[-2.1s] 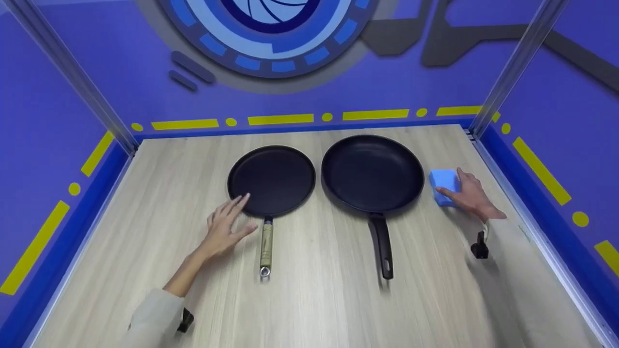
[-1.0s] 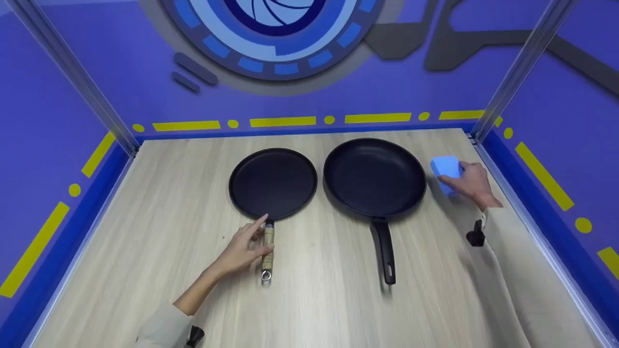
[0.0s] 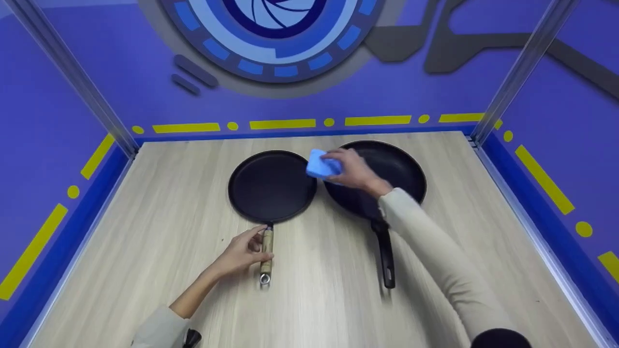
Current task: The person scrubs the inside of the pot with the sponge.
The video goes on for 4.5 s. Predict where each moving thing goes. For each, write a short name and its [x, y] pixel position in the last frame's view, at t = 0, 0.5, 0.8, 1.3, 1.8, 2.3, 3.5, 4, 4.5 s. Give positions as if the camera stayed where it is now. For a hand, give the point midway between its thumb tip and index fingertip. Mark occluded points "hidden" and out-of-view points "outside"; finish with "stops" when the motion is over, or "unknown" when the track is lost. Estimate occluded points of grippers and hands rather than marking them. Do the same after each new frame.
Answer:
blue sponge: [324, 165] [294, 194] [292, 196] [284, 203] [273, 208] [261, 205] [245, 190] [246, 175] [275, 162]
right hand: [327, 172] [298, 202] [296, 203] [291, 212] [281, 218] [268, 217] [253, 203] [250, 183] [276, 170]

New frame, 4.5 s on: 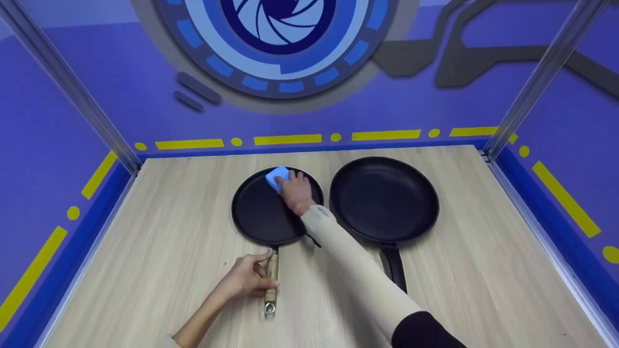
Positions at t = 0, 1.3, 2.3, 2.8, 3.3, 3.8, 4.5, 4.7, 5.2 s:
blue sponge: [280, 180] [281, 215] [251, 210] [249, 197] [268, 182] [261, 200] [259, 222] stops
right hand: [281, 188] [283, 228] [261, 218] [255, 203] [273, 190] [267, 208] [267, 232] stops

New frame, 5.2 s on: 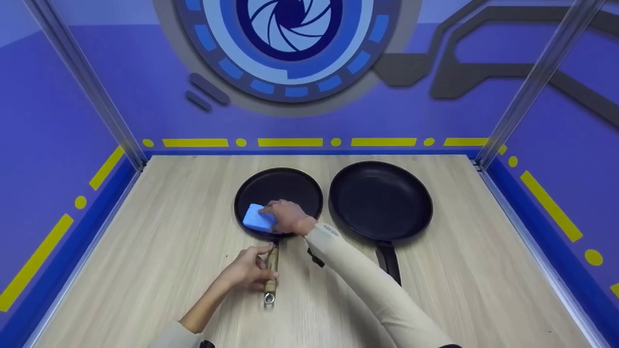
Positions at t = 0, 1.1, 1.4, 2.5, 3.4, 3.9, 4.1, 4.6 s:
blue sponge: [259, 218] [269, 185] [274, 181] [270, 218] [274, 203] [288, 181] [289, 184] [286, 204]
right hand: [268, 224] [277, 193] [282, 187] [280, 226] [283, 209] [299, 189] [299, 192] [296, 212]

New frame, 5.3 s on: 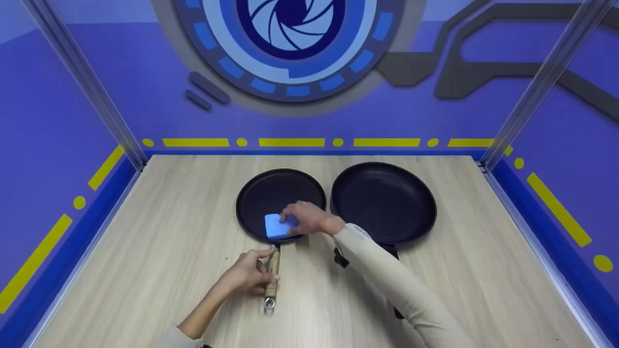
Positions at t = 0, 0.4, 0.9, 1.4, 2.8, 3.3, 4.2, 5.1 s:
blue sponge: [280, 226] [280, 226] [297, 195] [300, 188] [265, 216] [253, 200] [291, 183] [291, 210]
right hand: [288, 231] [287, 226] [301, 201] [304, 193] [272, 228] [257, 209] [295, 188] [301, 221]

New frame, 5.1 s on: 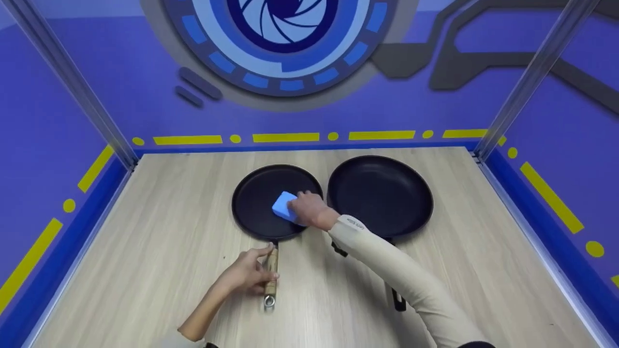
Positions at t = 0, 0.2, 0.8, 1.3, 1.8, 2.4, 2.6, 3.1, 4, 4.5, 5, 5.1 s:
blue sponge: [288, 207] [282, 213] [266, 220] [248, 198] [271, 180] [290, 190] [290, 198] [288, 211] [285, 185] [283, 190] [275, 214] [273, 218]
right hand: [299, 217] [291, 220] [276, 225] [256, 204] [277, 189] [296, 198] [296, 206] [294, 219] [291, 194] [289, 199] [281, 223] [281, 225]

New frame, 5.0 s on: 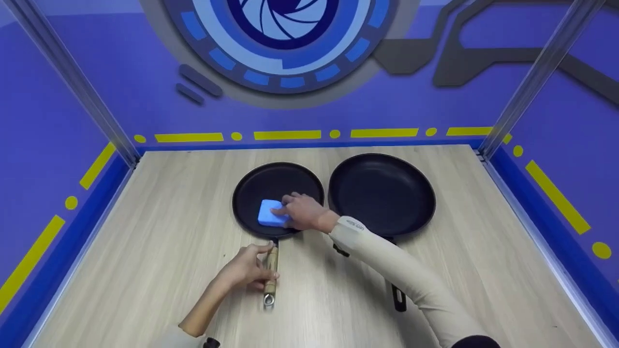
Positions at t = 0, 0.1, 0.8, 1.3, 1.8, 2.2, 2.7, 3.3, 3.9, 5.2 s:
blue sponge: [275, 213] [273, 216] [271, 217] [271, 217] [302, 185] [347, 168] [372, 192] [370, 184] [381, 168] hidden
left hand: [280, 262] [280, 262] [280, 262] [280, 262] [282, 256] [321, 248] [383, 266] [401, 267] stops
right hand: [281, 221] [281, 223] [279, 222] [279, 223] [309, 194] [353, 178] [374, 197] [373, 193] [384, 175] unknown

